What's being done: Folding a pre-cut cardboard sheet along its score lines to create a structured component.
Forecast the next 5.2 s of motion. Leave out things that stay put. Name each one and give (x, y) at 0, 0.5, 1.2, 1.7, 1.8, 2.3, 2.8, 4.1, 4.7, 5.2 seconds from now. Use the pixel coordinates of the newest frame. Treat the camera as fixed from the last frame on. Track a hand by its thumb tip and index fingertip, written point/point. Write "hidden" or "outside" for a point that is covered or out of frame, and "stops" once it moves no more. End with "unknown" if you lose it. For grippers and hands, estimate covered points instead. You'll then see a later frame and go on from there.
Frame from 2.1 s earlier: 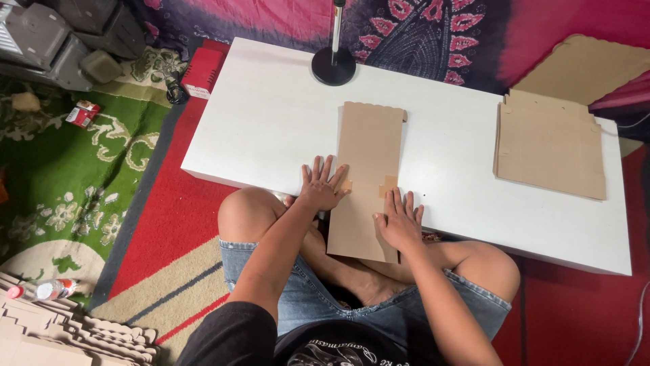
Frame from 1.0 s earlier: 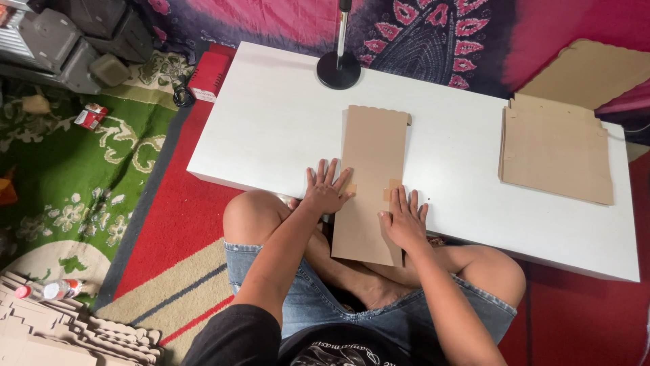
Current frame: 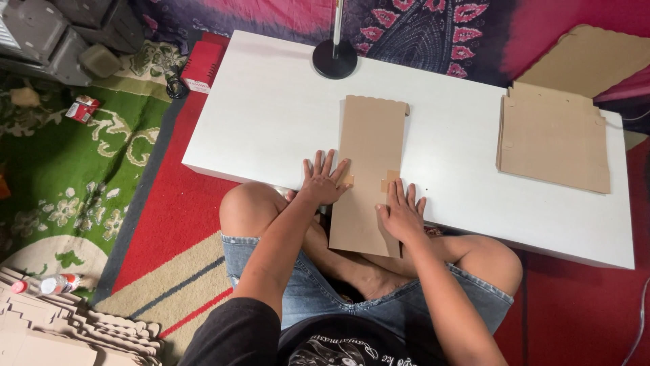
right hand: (379, 203)/(391, 184) (377, 209)/(391, 190) (379, 209)/(392, 190) (380, 198)/(392, 179) (379, 206)/(391, 186) (377, 190)/(387, 171) (377, 186)/(389, 168) (377, 189)/(389, 170) (375, 194)/(387, 175) (366, 202)/(378, 181)

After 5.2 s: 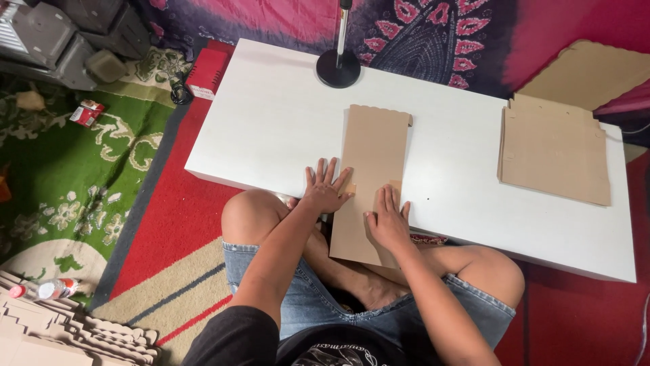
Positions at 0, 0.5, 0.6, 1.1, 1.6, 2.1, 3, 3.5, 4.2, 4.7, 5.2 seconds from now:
left hand: (352, 193)/(349, 169) (352, 193)/(349, 169) (352, 193)/(349, 169) (352, 193)/(349, 169) (352, 193)/(349, 169) (366, 199)/(367, 176) (360, 205)/(363, 187) (361, 204)/(364, 182) (366, 221)/(364, 197) (366, 204)/(365, 179) (365, 214)/(358, 189)
right hand: (368, 211)/(380, 190) (369, 218)/(378, 196) (371, 216)/(379, 193) (380, 215)/(387, 195) (383, 208)/(392, 188) (392, 209)/(401, 189) (393, 210)/(396, 188) (391, 210)/(394, 190) (388, 207)/(391, 188) (381, 208)/(393, 187) (379, 207)/(392, 187)

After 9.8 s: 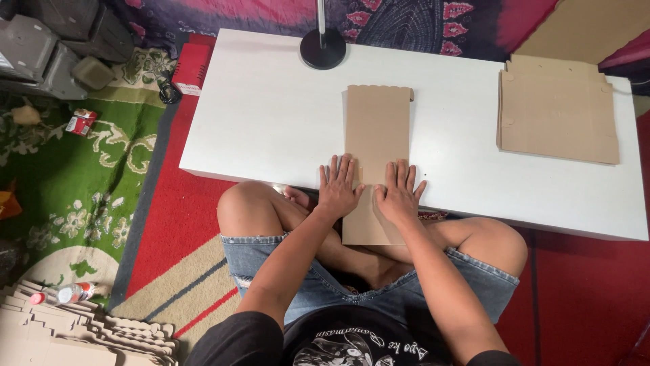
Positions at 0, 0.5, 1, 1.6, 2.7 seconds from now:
left hand: (364, 185)/(353, 161) (364, 182)/(354, 158) (367, 193)/(355, 170) (369, 198)/(355, 174) (365, 182)/(353, 158)

